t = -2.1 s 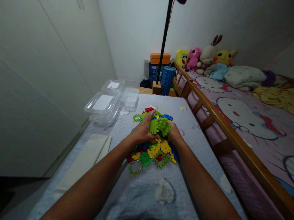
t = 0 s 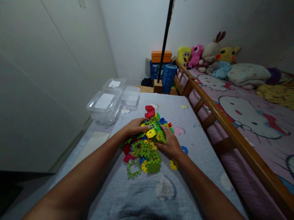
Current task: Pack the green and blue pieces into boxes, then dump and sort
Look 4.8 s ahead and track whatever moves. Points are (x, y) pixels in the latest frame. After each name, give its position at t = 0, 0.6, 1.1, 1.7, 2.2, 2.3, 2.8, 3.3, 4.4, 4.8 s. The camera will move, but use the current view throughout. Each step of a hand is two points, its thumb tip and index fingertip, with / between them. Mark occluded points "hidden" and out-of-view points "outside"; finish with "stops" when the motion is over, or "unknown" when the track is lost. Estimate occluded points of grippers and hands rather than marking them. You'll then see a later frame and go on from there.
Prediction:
pile of colorful plastic building pieces: (149, 143) (149, 142) (147, 141) (152, 141) (153, 141) (153, 141) (154, 145) (155, 143) (153, 140) (151, 134)
left hand: (151, 127)/(150, 121) (130, 179)/(129, 141) (135, 169)/(131, 136) (145, 147)/(143, 125) (136, 125)/(129, 116) (138, 124)/(132, 117) (157, 126)/(154, 114) (138, 155)/(137, 127) (145, 183)/(142, 142) (150, 171)/(148, 141)
right hand: (157, 143)/(159, 125) (148, 112)/(152, 109) (144, 114)/(148, 108) (150, 127)/(148, 123) (169, 126)/(172, 121) (164, 128)/(169, 120) (157, 129)/(158, 121) (172, 148)/(176, 128) (165, 184)/(169, 144) (158, 164)/(161, 140)

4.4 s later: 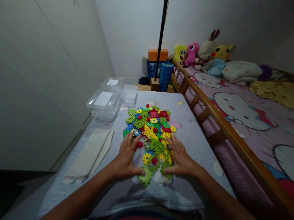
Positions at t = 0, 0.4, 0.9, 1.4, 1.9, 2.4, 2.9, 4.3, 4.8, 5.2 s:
lime green square piece: hidden hidden hidden (157, 106) (157, 106) (157, 106) (161, 100) (168, 104) (176, 103) (175, 103)
left hand: (144, 172)/(141, 136) (149, 162)/(146, 135) (142, 137)/(139, 122) (142, 117)/(139, 112) (139, 113)/(138, 112) stops
right hand: (163, 173)/(165, 137) (156, 156)/(158, 134) (164, 123)/(164, 119) (158, 119)/(157, 115) (164, 115)/(163, 114) (164, 110)/(161, 108) (163, 101)/(162, 102) (169, 103)/(169, 103) (177, 103)/(179, 102) (176, 107)/(175, 105)

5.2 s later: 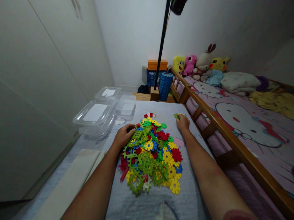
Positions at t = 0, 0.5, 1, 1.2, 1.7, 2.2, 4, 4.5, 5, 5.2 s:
yellow flower-shaped disc: hidden hidden hidden (157, 124) (157, 124) (157, 124) (183, 129) stops
right hand: (178, 119)/(177, 117) (177, 118)/(177, 118) (177, 119)/(177, 117) (177, 118)/(179, 117) (178, 117)/(178, 117) (158, 127)/(157, 125) (185, 127)/(184, 126) (166, 131)/(162, 127) (168, 123)/(166, 125) (171, 123)/(169, 124)

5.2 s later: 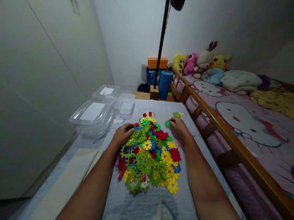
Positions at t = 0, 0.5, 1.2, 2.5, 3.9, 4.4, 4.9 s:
green flower-shaped disc: (168, 123) (186, 139) (186, 146) stops
blue flower-shaped disc: hidden hidden hidden hidden (194, 165) (194, 167) (196, 171)
red square piece: (175, 155) (175, 155) (175, 155) (164, 150) stops
right hand: (171, 123)/(168, 123) (188, 139)/(187, 137) (187, 148)/(185, 145) (168, 147)/(165, 147) (196, 164)/(196, 163) (194, 169)/(193, 166) (189, 151)/(189, 145)

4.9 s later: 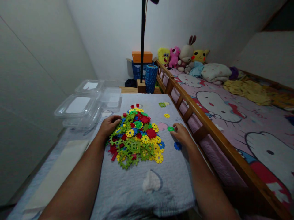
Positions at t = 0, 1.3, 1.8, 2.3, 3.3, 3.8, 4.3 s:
green flower-shaped disc: (170, 129) hidden (170, 128) (170, 128) (169, 121) stops
right hand: (172, 132)/(172, 128) (157, 111)/(159, 107) (156, 105)/(158, 103) (165, 116)/(165, 114) (168, 124)/(168, 120) (178, 145)/(175, 142) (168, 128)/(167, 122)

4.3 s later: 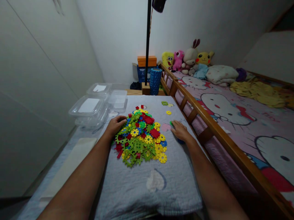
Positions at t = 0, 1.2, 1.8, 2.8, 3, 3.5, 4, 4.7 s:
red square piece: (155, 133) (155, 132) (158, 124) (148, 102) stops
small red cube connector: (142, 107) (142, 107) (142, 107) (142, 107) (142, 107) (142, 106) (150, 103) (146, 104)
left hand: (128, 121)/(127, 120) (129, 132)/(125, 124) (126, 123)/(126, 121) (127, 120)/(126, 119) stops
right hand: (172, 129)/(170, 123) (153, 136)/(154, 131) (158, 128)/(158, 123) (150, 106)/(148, 105) (150, 107)/(147, 104) (144, 108)/(142, 106) (149, 105)/(148, 103) (148, 107)/(144, 107)

